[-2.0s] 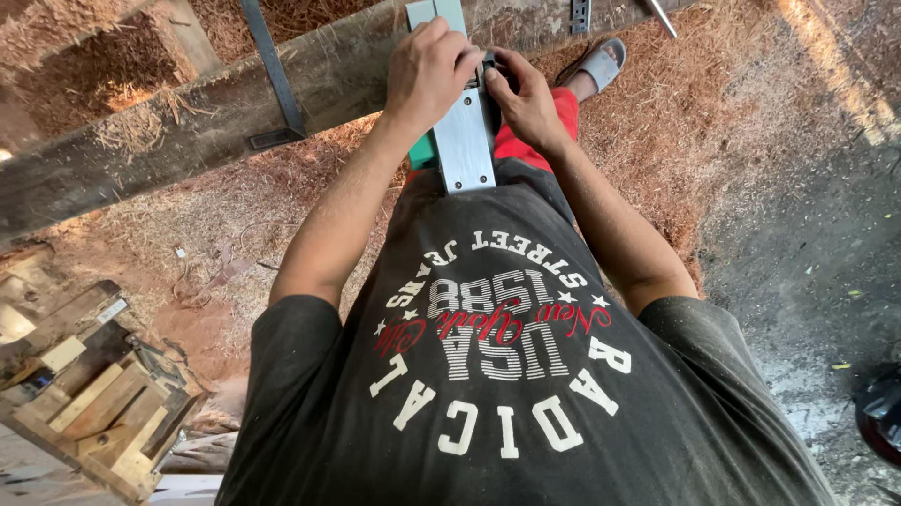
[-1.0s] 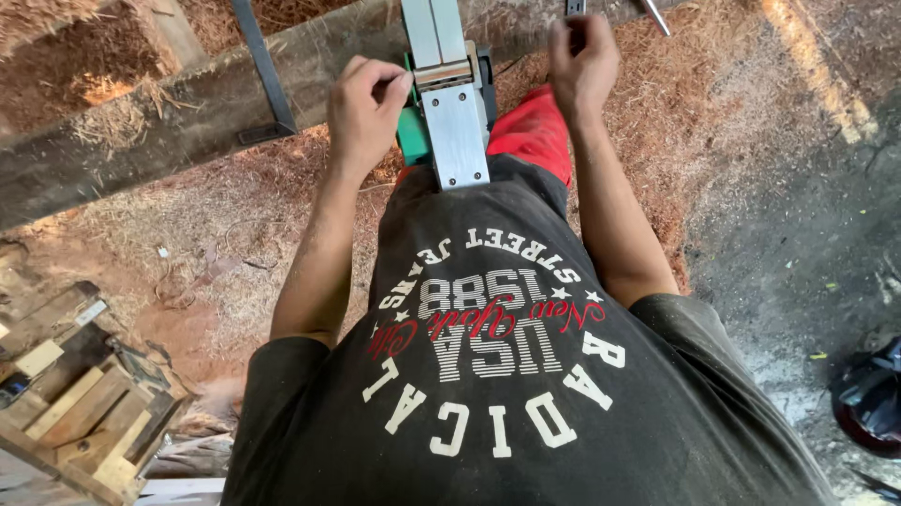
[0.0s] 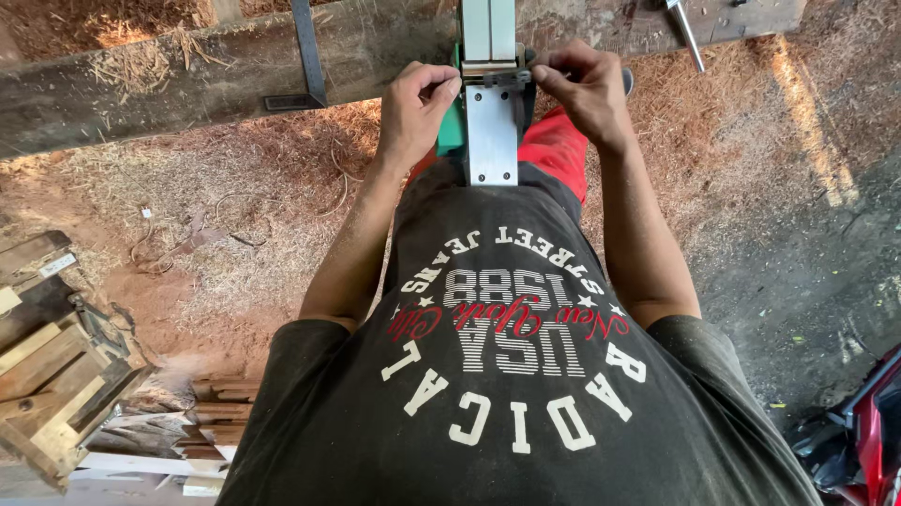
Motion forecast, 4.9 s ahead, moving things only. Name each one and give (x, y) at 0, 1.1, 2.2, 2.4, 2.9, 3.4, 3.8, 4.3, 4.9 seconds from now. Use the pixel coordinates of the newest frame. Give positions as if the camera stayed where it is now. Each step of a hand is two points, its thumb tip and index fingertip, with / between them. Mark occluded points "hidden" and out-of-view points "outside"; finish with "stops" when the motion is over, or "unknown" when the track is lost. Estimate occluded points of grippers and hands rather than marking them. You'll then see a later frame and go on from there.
green electric planer with silver sole: (489, 93) (487, 101) (487, 99) (486, 98) (485, 117) (486, 101) stops
dark metal blade plate with holes: (508, 77) (488, 86) (487, 83) (487, 82) (488, 102) (489, 86) stops
left hand: (457, 83)/(454, 75) (464, 77)/(457, 74) (464, 77)/(458, 76) (463, 77)/(459, 74) (461, 81)/(459, 79) (462, 82)/(458, 81) (462, 82)/(458, 80) (461, 77)/(455, 77) (482, 80)/(439, 42)
right hand: (539, 73)/(541, 73) (515, 79)/(519, 74) (516, 77)/(521, 77) (515, 76)/(521, 71) (513, 84)/(520, 77) (516, 81)/(522, 78) (516, 81)/(522, 78) (518, 76)/(520, 67) (514, 94)/(505, 81)

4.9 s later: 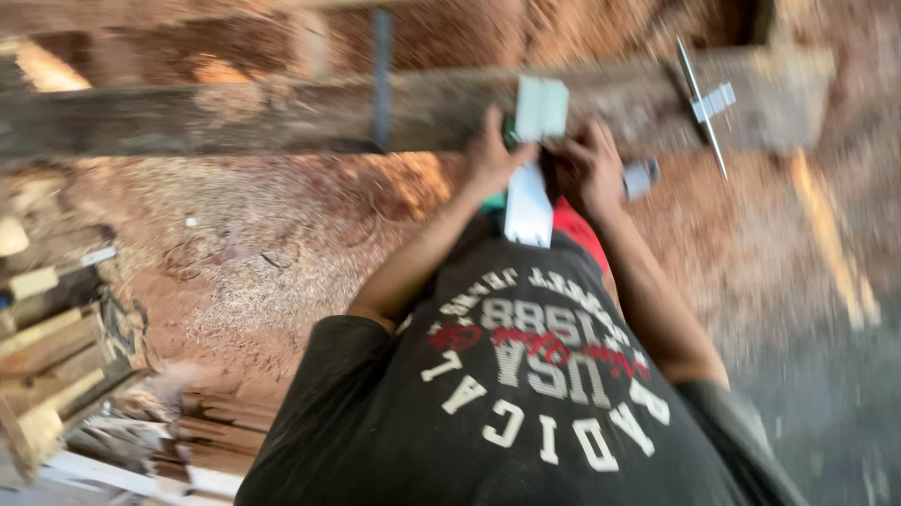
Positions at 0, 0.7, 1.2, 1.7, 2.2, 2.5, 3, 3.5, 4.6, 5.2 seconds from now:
green electric planer with silver sole: (532, 162) (520, 186) (535, 142) (520, 163) (522, 173) (520, 175) (521, 169) stops
dark metal blade plate with holes: (536, 149) (527, 167) (546, 125) (526, 149) hidden hidden hidden hidden hidden hidden
left hand: (528, 143)/(494, 108) (524, 156)/(498, 126) (525, 134)/(506, 100) (517, 149)/(492, 117) (524, 148)/(505, 120) (525, 153)/(500, 117) (506, 140)/(502, 146) (507, 142)/(512, 143) (507, 135)/(503, 139) (503, 135)/(501, 138)
right hand: (557, 158)/(551, 146) (539, 185)/(536, 167) (564, 154)/(576, 135) (543, 161)/(541, 155) (548, 160)/(548, 148) (539, 160)/(549, 154) (540, 157)/(547, 144) stops

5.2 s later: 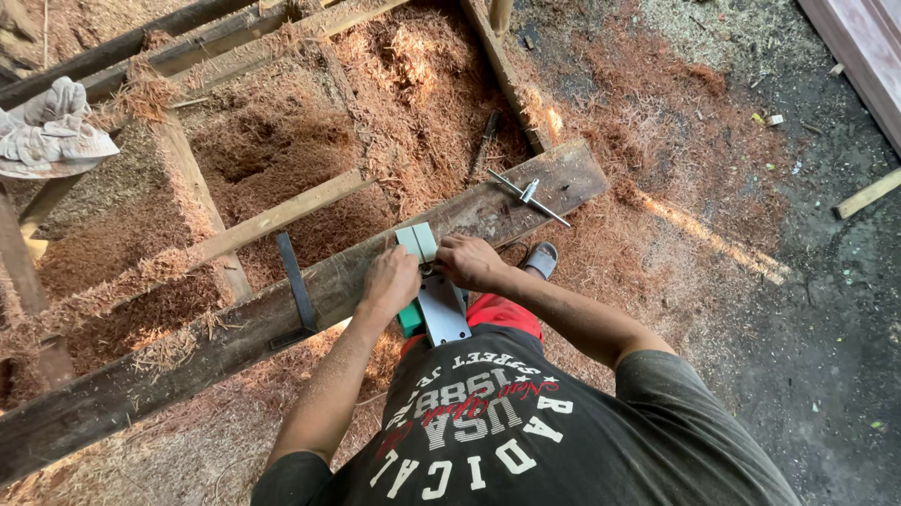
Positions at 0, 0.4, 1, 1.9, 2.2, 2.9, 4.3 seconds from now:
green electric planer with silver sole: (432, 284) (433, 286) (433, 283) (431, 280) (430, 281) (433, 282) (425, 267)
left hand: (407, 269)/(407, 272) (408, 268)/(406, 272) (403, 269)/(404, 272) (401, 268)/(403, 275) (402, 267)/(402, 268) (397, 271)/(402, 272) (308, 344)/(298, 332)
right hand: (436, 269)/(442, 259) (437, 268)/(442, 259) (436, 269)/(439, 259) (436, 265)/(441, 256) (436, 264)/(443, 257) (438, 263)/(446, 258) (437, 250)/(444, 227)

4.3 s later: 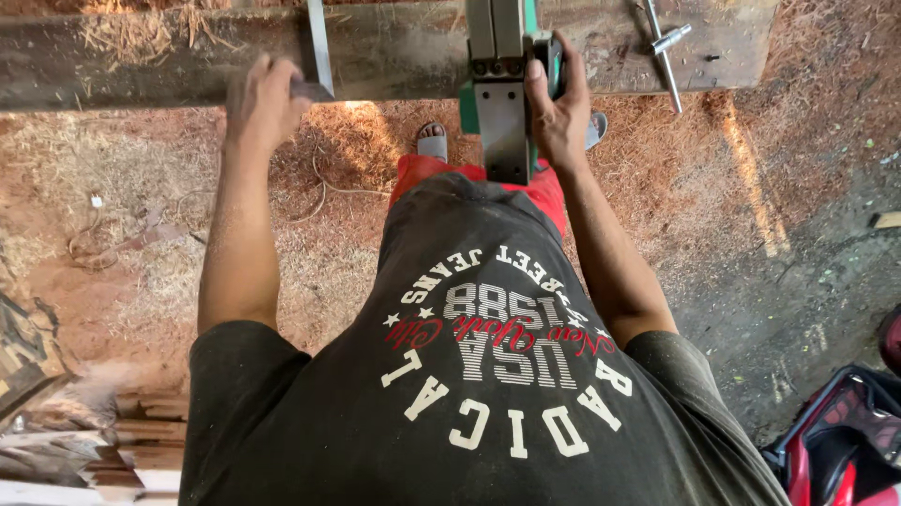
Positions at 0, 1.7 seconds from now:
metal try square with black handle: (320, 49) (413, 62)
left hand: (303, 102)/(294, 79) (422, 81)/(442, 76)
right hand: (535, 71)/(556, 39) (551, 54)/(584, 38)

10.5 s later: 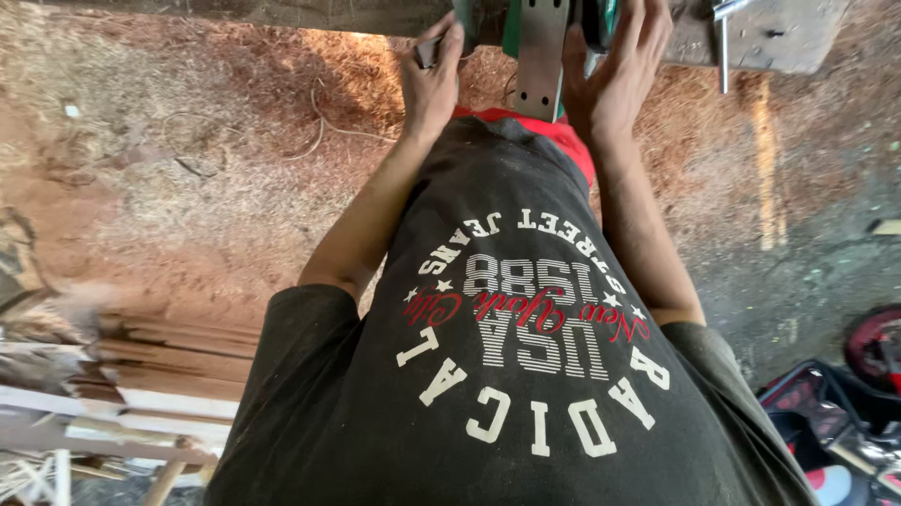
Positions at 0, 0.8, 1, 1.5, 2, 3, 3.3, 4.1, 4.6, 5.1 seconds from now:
metal try square with black handle: (453, 28) hidden hidden hidden hidden (399, 9) stops
left hand: (458, 30)/(457, 11) (439, 0)/outside (503, 17)/(509, 1) (503, 21)/(514, 1) (500, 20)/outside (503, 4)/outside outside outside outside outside
right hand: (586, 29)/outside (533, 57)/outside (532, 55)/outside (524, 48)/outside (532, 46)/outside unknown

